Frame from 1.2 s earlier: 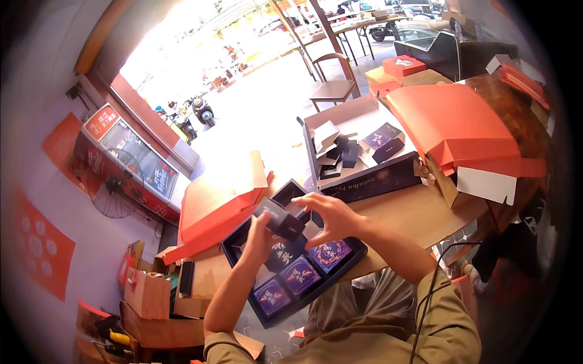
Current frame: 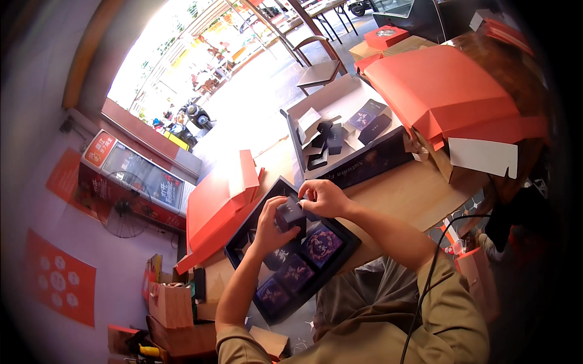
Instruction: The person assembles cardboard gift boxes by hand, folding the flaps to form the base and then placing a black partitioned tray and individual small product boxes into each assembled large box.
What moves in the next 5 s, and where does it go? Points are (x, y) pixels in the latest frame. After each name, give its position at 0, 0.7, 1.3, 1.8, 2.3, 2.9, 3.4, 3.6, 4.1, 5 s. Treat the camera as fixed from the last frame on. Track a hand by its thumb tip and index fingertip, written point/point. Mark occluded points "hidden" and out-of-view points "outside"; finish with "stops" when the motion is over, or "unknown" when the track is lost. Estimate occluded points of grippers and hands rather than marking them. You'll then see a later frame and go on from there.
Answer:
small purple mooncake box: (291, 217) (298, 218) (300, 219) (303, 220) (306, 218) (299, 223) stops
dark gift box with partitioned tray: (287, 253) (287, 253) (287, 253) (287, 253) (287, 253) (287, 253) (285, 250) (286, 251) (278, 247) (279, 217)
left hand: (296, 228)/(286, 200) (302, 231)/(295, 205) (305, 232)/(300, 207) (307, 232)/(303, 209) (315, 222)/(301, 207) (296, 221)/(290, 222) (226, 242)/(224, 246) (232, 269)/(235, 271) (244, 289)/(229, 267) (236, 244)/(231, 233)
right hand: (304, 206)/(304, 199) (313, 210)/(309, 200) (312, 208)/(309, 200) (310, 206)/(308, 200) (308, 200)/(306, 198) (306, 202)/(310, 199) (303, 198)/(313, 201) (304, 198)/(317, 203) (308, 208)/(325, 209) (349, 148)/(356, 150)

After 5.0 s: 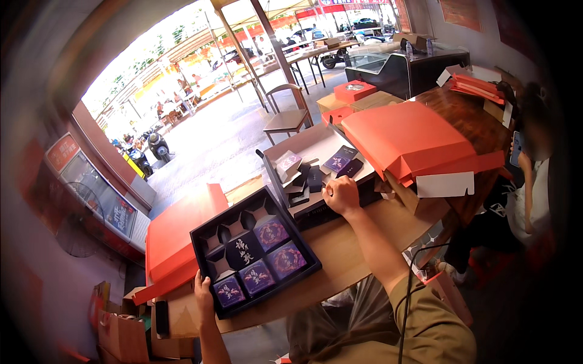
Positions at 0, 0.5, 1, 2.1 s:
unfolded purple mooncake carton: (288, 165) (285, 169) (278, 137) (247, 191)
left hand: (207, 277)/(200, 265) (256, 276)/(228, 250) (257, 277)/(227, 237) (247, 203)/(221, 188)
right hand: (324, 189)/(329, 191) (291, 166)/(295, 159) (298, 148)/(297, 139) (259, 176)/(245, 173)

